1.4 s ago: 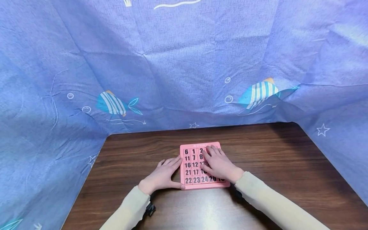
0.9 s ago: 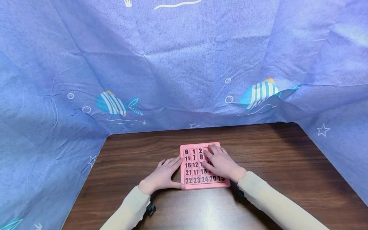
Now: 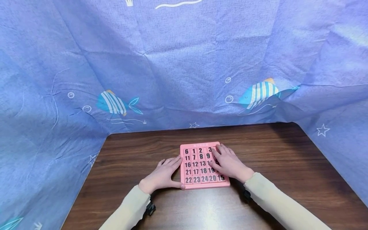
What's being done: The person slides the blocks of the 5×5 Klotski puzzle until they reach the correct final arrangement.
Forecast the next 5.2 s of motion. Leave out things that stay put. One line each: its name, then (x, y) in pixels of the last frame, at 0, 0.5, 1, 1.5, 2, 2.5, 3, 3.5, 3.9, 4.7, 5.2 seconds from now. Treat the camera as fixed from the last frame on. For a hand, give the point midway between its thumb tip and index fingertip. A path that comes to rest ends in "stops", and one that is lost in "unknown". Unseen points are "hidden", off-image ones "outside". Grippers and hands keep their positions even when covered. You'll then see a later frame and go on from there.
pink number 10 tile: (219, 170) (219, 170) (219, 170) (219, 170) (219, 170) (219, 170) (219, 170) (219, 170) (219, 170) (218, 165) (217, 162)
right hand: (211, 157) (209, 157) (216, 163) (215, 159) (214, 158) (219, 169) (220, 169) (218, 165) (220, 170) (222, 176) (221, 172)

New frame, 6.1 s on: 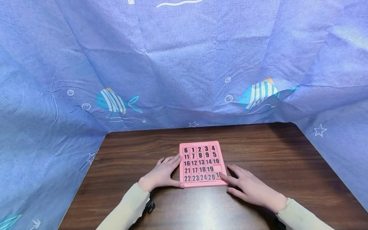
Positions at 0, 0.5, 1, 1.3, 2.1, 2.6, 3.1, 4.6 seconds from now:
pink number 15 tile: (219, 176) (217, 169) stops
pink number 20 tile: (212, 177) (212, 177) (211, 177) (214, 177) hidden hidden hidden (220, 176)
right hand: (224, 183) (222, 177) (215, 185) (218, 185) (209, 186) (211, 186) (208, 187) (190, 188)

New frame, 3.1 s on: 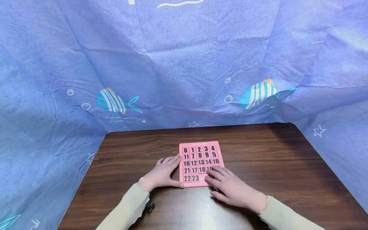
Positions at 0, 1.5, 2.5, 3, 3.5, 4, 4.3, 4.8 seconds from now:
pink number 22 tile: (187, 179) (188, 179) hidden hidden hidden (196, 178) stops
pink number 21 tile: (187, 171) (187, 171) (187, 171) (187, 172) (187, 176) (187, 179) stops
pink number 16 tile: (186, 164) (186, 164) (186, 164) (186, 164) (186, 164) (186, 164) (186, 164) (187, 171)
right hand: (208, 187) (190, 188) (189, 183) (190, 183) (189, 184) (188, 176) (187, 172) (188, 180)

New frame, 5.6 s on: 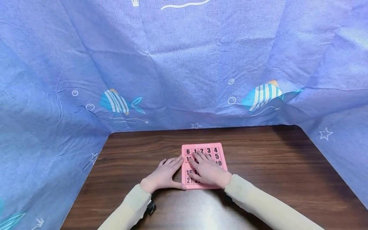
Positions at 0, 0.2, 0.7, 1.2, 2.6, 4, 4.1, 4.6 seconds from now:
right hand: (189, 168) (189, 169) (189, 173) (190, 163) (189, 164) (192, 160) (195, 160) (200, 159)

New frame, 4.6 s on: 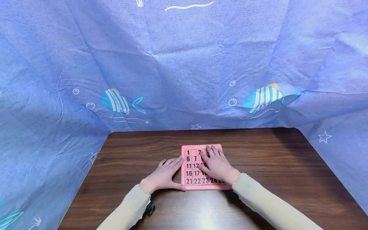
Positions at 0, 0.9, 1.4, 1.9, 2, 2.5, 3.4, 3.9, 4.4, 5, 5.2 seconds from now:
right hand: (200, 160) (209, 156) (203, 159) (208, 158) (208, 158) (207, 158) (210, 159) (216, 166) (216, 162) (219, 170) (220, 172)

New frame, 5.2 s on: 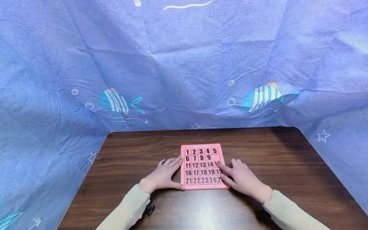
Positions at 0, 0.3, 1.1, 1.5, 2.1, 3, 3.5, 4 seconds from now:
pink number 15 tile: (219, 172) (219, 172) (219, 171) (218, 168) (218, 164) stops
pink number 20 tile: (220, 180) (220, 180) (220, 180) (220, 180) (220, 180) (220, 175) (219, 171) (219, 171)
right hand: (219, 172) (218, 168) (222, 178) (222, 176) (222, 173) (225, 184) (224, 180) unknown

